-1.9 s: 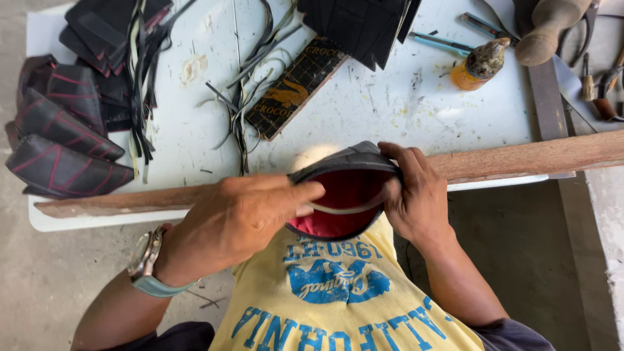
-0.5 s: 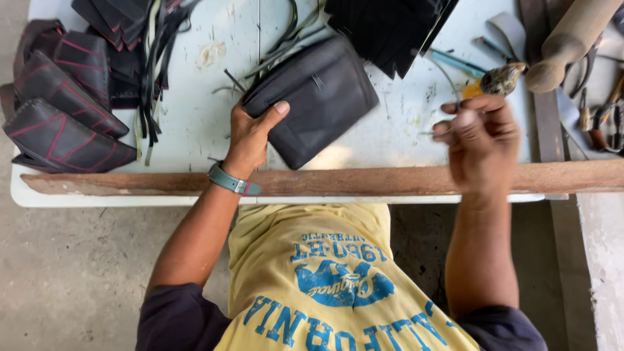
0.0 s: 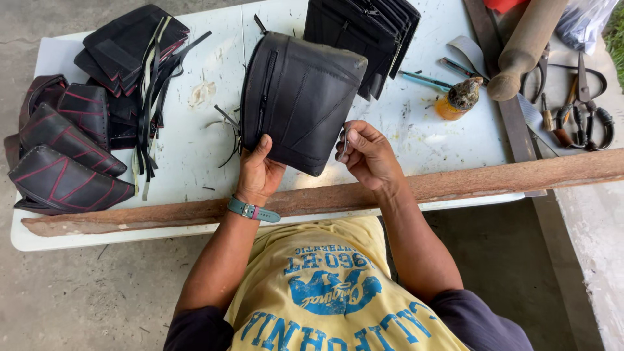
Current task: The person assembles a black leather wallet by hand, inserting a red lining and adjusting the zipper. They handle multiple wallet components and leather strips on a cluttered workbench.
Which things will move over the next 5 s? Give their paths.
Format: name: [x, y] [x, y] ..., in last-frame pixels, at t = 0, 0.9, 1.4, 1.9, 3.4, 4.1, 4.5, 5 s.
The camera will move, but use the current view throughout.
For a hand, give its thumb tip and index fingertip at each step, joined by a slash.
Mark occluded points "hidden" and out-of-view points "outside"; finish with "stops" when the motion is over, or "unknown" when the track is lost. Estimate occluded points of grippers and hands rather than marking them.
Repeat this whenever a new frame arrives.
black leather zip pouch with red lining: [300, 101] [298, 98] [302, 100] [301, 104] [334, 199] [346, 210] [344, 213] [346, 159]
thin grey-black leather strip: [345, 142] [334, 149] [335, 155] [364, 120] [380, 173] hidden hidden hidden
left hand: [267, 138]/[268, 115] [266, 135]/[270, 117] [267, 137]/[271, 116] [266, 137]/[275, 119] [302, 218]/[299, 173] [309, 243]/[316, 193] [303, 224]/[306, 177] [303, 110]/[313, 114]
right hand: [351, 131]/[348, 128] [342, 132]/[343, 133] [343, 138]/[343, 136] [355, 136]/[357, 131] [399, 177]/[392, 171] [341, 229]/[332, 219] [341, 216]/[327, 205] [325, 173]/[321, 164]

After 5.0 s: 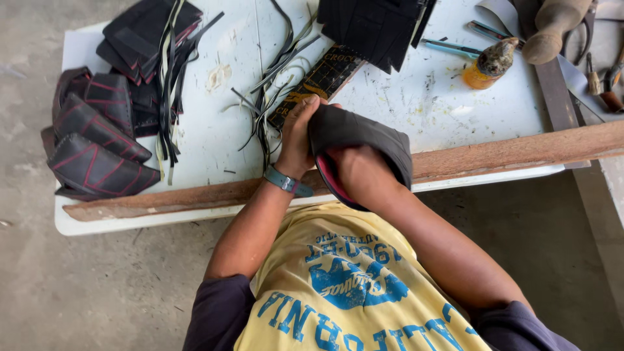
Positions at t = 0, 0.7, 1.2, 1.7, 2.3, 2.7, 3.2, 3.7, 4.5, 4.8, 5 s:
black leather zip pouch with red lining: [359, 148] [348, 129] [346, 128] [349, 128] [344, 127] [344, 128] [344, 130] stops
left hand: [312, 99]/[322, 103] [314, 73]/[324, 82] [310, 72]/[321, 83] [310, 73]/[321, 83] [307, 76]/[318, 84] [307, 78]/[319, 85] [306, 79]/[319, 87] [304, 82]/[316, 89] stops
right hand: [337, 164]/[334, 154] [341, 148]/[324, 126] [339, 141]/[329, 126] [339, 134]/[330, 122] [333, 136]/[325, 116] [331, 134]/[323, 119] [331, 139]/[325, 119] [330, 139]/[320, 123] [329, 138]/[333, 127] [330, 138]/[331, 129] [330, 136]/[330, 130]

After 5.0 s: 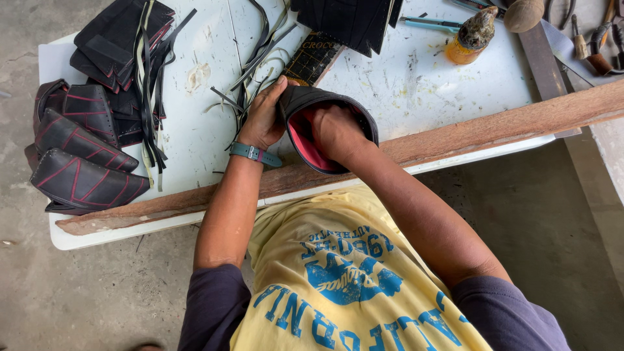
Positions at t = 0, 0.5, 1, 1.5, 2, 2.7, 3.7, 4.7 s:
black leather zip pouch with red lining: [329, 126] [329, 124] [329, 125] [331, 123] [332, 125] [337, 114] [338, 169] [343, 168]
left hand: [281, 78]/[295, 85] [279, 75]/[292, 84] [281, 75]/[293, 84] [281, 74]/[293, 83] [281, 74]/[293, 84] [261, 108]/[280, 105] [306, 110]/[318, 118] [311, 112]/[326, 121]
right hand: [316, 129]/[315, 123] [333, 139]/[342, 153] [342, 141]/[328, 124] [337, 137]/[342, 142] [342, 138]/[346, 138] [387, 110]/[395, 67] [338, 210]/[333, 197] [330, 198]/[328, 180]

